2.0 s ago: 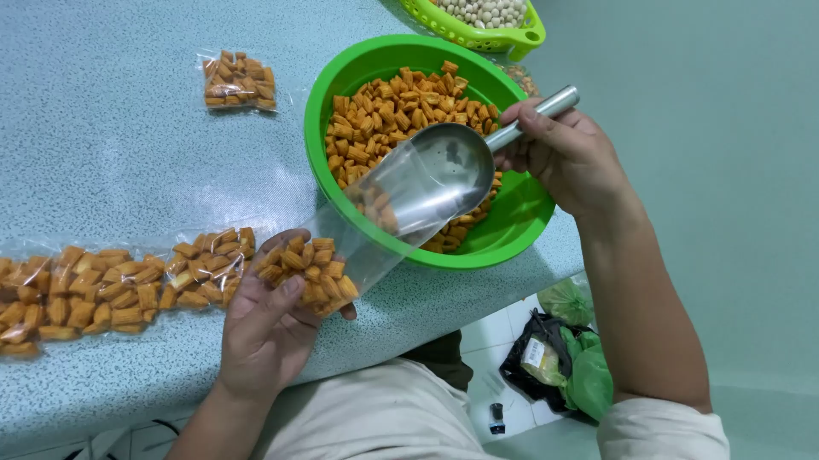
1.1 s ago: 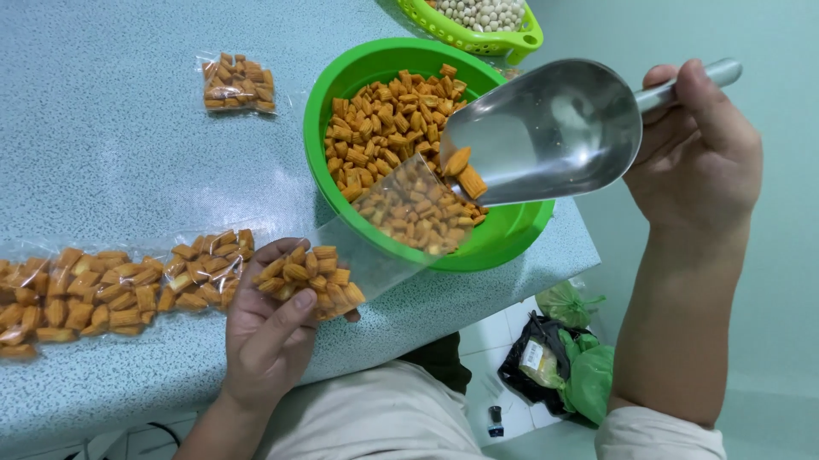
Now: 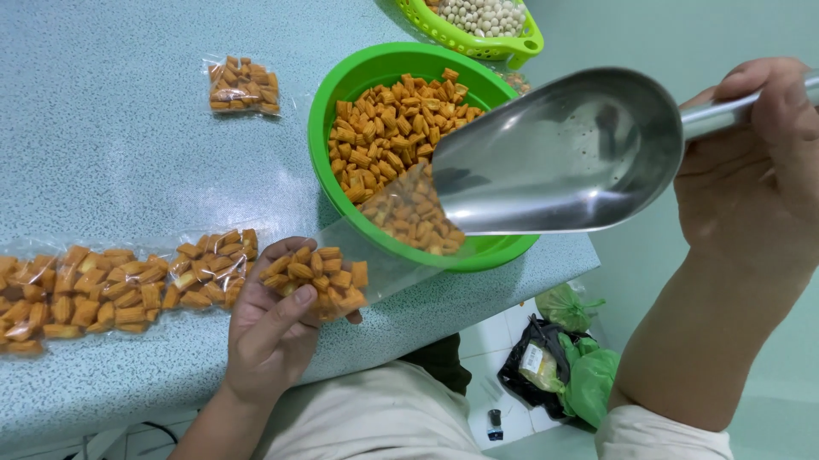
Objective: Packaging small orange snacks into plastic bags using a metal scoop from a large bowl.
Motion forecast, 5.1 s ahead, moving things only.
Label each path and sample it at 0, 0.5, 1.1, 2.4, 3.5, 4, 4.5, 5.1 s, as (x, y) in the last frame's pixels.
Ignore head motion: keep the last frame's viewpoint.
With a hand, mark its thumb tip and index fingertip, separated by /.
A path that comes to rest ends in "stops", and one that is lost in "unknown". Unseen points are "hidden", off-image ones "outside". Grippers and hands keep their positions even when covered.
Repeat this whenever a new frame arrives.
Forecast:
metal scoop: (601, 147) (505, 167) (498, 162) stops
clear bag filled with orange snacks: (333, 268) (335, 264) (355, 263) (411, 284) (399, 286) (407, 276) (410, 279) (398, 298)
left hand: (306, 294)/(305, 248) (333, 312)/(316, 257) (366, 293)/(350, 254) (399, 321)/(394, 277) (395, 329)/(385, 287) (396, 319)/(397, 269) (370, 303)/(388, 288) (357, 333)/(378, 316)
right hand: (787, 81)/(723, 91) (567, 137)/(566, 140) (588, 149)/(577, 122) (573, 184)/(551, 180) (467, 278)/(453, 257) (464, 259)/(445, 272) (465, 267)/(452, 285) (459, 271)/(457, 312)

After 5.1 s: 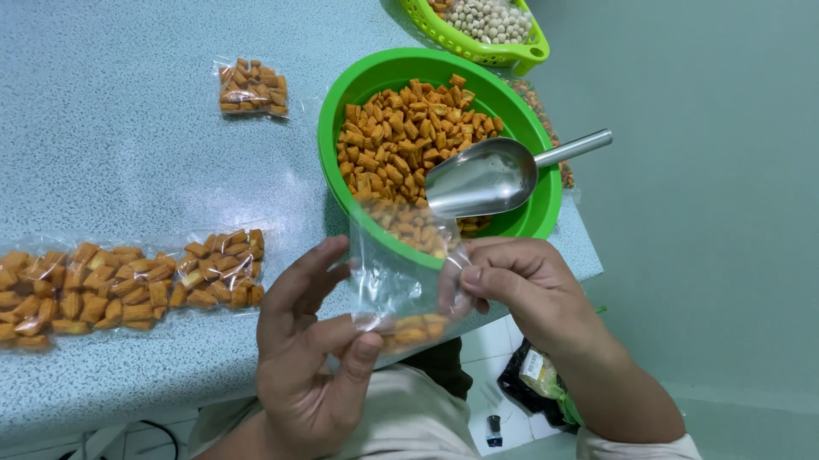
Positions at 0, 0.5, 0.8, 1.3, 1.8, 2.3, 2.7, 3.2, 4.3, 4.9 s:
clear bag filled with orange snacks: (404, 300) (403, 297) (420, 296) (405, 274) (401, 272) (215, 199) (232, 180) (229, 193) (222, 196) (222, 196)
left hand: (363, 334)/(384, 318) (364, 303)/(375, 289) (397, 284)/(407, 265) (394, 314)/(390, 296) (379, 315)/(372, 274) (212, 219)/(180, 189) (235, 192)/(210, 169) (222, 212)/(200, 182) (350, 276)/(362, 282) (354, 271)/(361, 290)
right hand: (464, 275)/(462, 315) (463, 374)/(465, 240) (427, 325)/(420, 280) (425, 324)/(408, 280) (435, 302)/(423, 286) (449, 338)/(428, 306) (450, 346)/(428, 314) (465, 338)/(446, 308) (473, 281)/(486, 260) (472, 282)/(485, 260)

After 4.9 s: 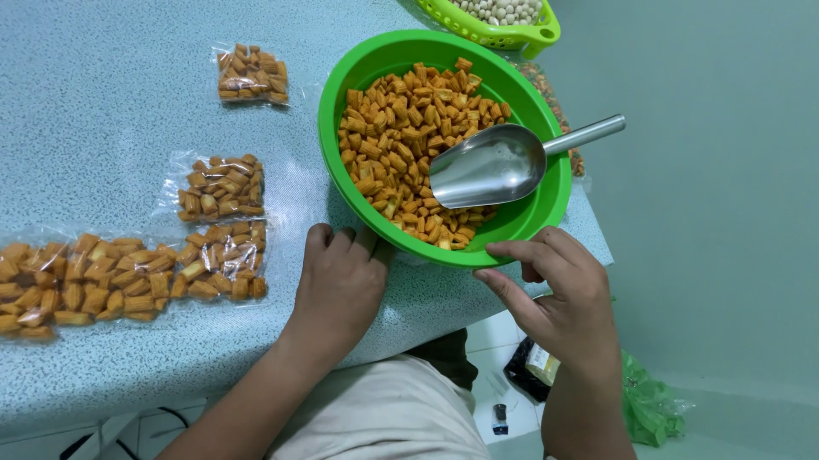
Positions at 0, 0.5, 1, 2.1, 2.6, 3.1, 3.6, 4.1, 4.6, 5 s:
clear plastic bag: hidden (430, 283) (409, 352) (338, 268) (353, 274) (342, 280) (396, 306) (410, 298) (410, 289) (420, 298)
left hand: (357, 264)/(365, 284) (401, 297)/(399, 299) (369, 336)/(385, 346) (305, 250)/(324, 243) (296, 254)/(325, 233) (351, 290)/(358, 279) (394, 325)/(393, 310) (372, 304)/(373, 307) (372, 311)/(380, 297) (380, 329)/(386, 316)
right hand: (478, 276)/(491, 254) (482, 272)/(497, 250) (436, 385)/(431, 339) (408, 302)/(398, 312) (409, 305)/(403, 319) (408, 324)/(383, 327) (419, 321)/(399, 322) (429, 320)/(401, 308) (455, 313)/(417, 309) (508, 337)/(446, 314)

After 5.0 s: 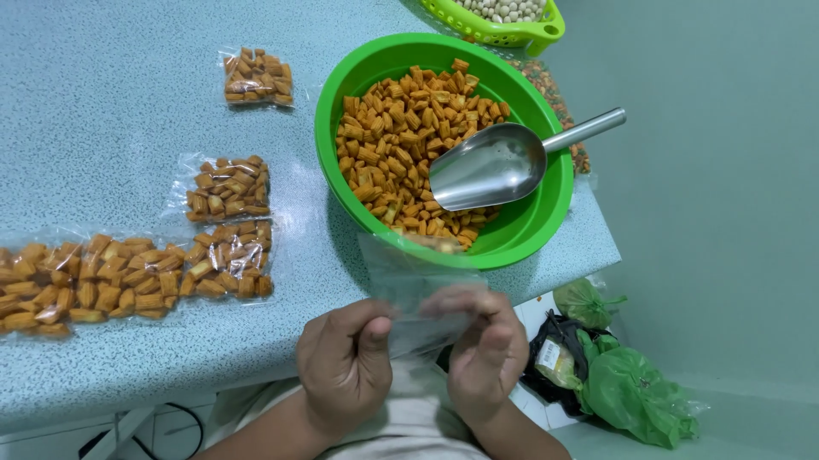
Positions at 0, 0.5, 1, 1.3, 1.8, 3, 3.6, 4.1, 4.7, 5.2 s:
clear plastic bag: (420, 294) (438, 301) (417, 306) (427, 288) (409, 303) (414, 312) (415, 326) (414, 338) (376, 331) (370, 304)
left hand: (380, 325)/(387, 312) (402, 327)/(410, 300) (391, 323)/(386, 318) (397, 319)/(384, 325) (345, 264)/(369, 269) (402, 316)/(400, 315) (403, 342)/(387, 342) (412, 351)/(400, 340) (315, 337)/(308, 325) (286, 283)/(286, 273)
right hand: (506, 332)/(446, 310) (491, 316)/(459, 308) (470, 338)/(445, 311) (476, 323)/(446, 306) (433, 329)/(412, 317) (439, 314)/(441, 275) (455, 335)/(442, 312) (433, 381)/(429, 341) (477, 344)/(473, 346) (467, 321)/(457, 312)

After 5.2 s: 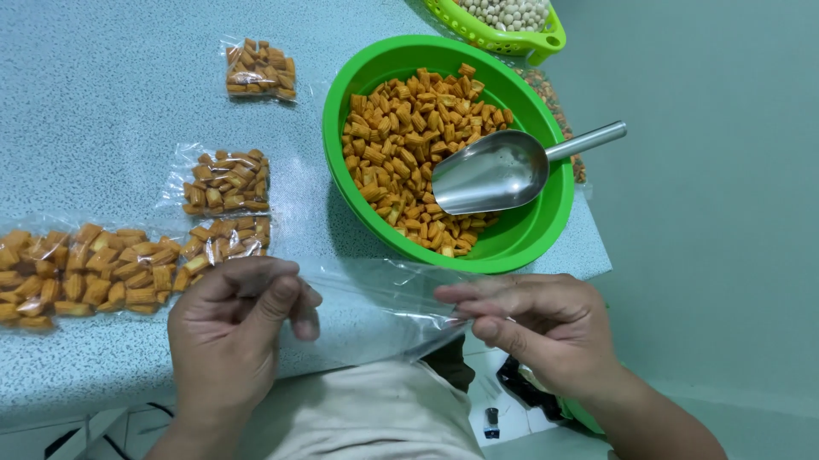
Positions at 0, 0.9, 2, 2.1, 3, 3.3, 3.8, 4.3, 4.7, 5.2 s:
metal scoop: (516, 166) (516, 166) (516, 166) (516, 166) (516, 166) (516, 166) (515, 165) (538, 135) (532, 101) (518, 153)
clear plastic bag: (377, 307) (372, 305) (361, 294) (360, 292) (380, 300) (377, 287) (358, 282) (365, 273) stops
left hand: (290, 282)/(291, 272) (229, 283)/(246, 274) (201, 281)/(230, 270) (196, 279)/(227, 268) (401, 301)/(396, 241) (403, 295)/(369, 238) (386, 289)/(343, 238) (387, 284)/(348, 231) (384, 285)/(344, 233) (381, 287)/(350, 235)
right hand: (476, 326)/(466, 317) (499, 318)/(483, 286) (500, 315)/(480, 304) (497, 315)/(472, 301) (436, 333)/(418, 284) (468, 305)/(462, 263) (564, 150)/(585, 102) (564, 130)/(589, 116) (551, 103)/(571, 93) (541, 146)/(557, 130)

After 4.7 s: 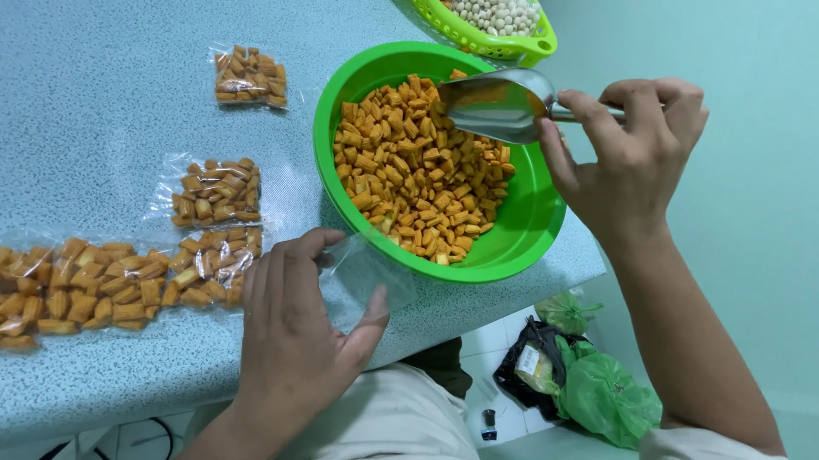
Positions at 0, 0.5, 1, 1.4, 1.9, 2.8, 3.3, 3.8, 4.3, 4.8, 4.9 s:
metal scoop: (525, 107) (511, 158) (502, 172) (508, 192) (506, 185) (538, 185) (552, 211) (510, 164) (507, 201) (529, 181) (540, 176)
clear plastic bag: (361, 282) (363, 281) (370, 283) (370, 280) (363, 284) (383, 263) (375, 267) (360, 253) (359, 253) (370, 258) (371, 259)
left hand: (378, 295)/(336, 243) (375, 296)/(343, 244) (381, 297)/(348, 246) (383, 298)/(347, 243) (379, 303)/(338, 241) (382, 281)/(353, 220) (384, 281)/(362, 227) (378, 280)/(338, 215) (376, 283)/(335, 216) (382, 287)/(346, 222) (383, 288)/(350, 222)
right hand: (543, 108)/(563, 99) (534, 152)/(549, 135) (528, 164)/(540, 151) (529, 179)/(535, 163) (531, 172)/(535, 161) (579, 169)/(586, 155) (606, 199)/(642, 167) (533, 158)/(549, 142) (530, 186)/(536, 176) (559, 167)/(565, 157) (575, 163)/(580, 149)

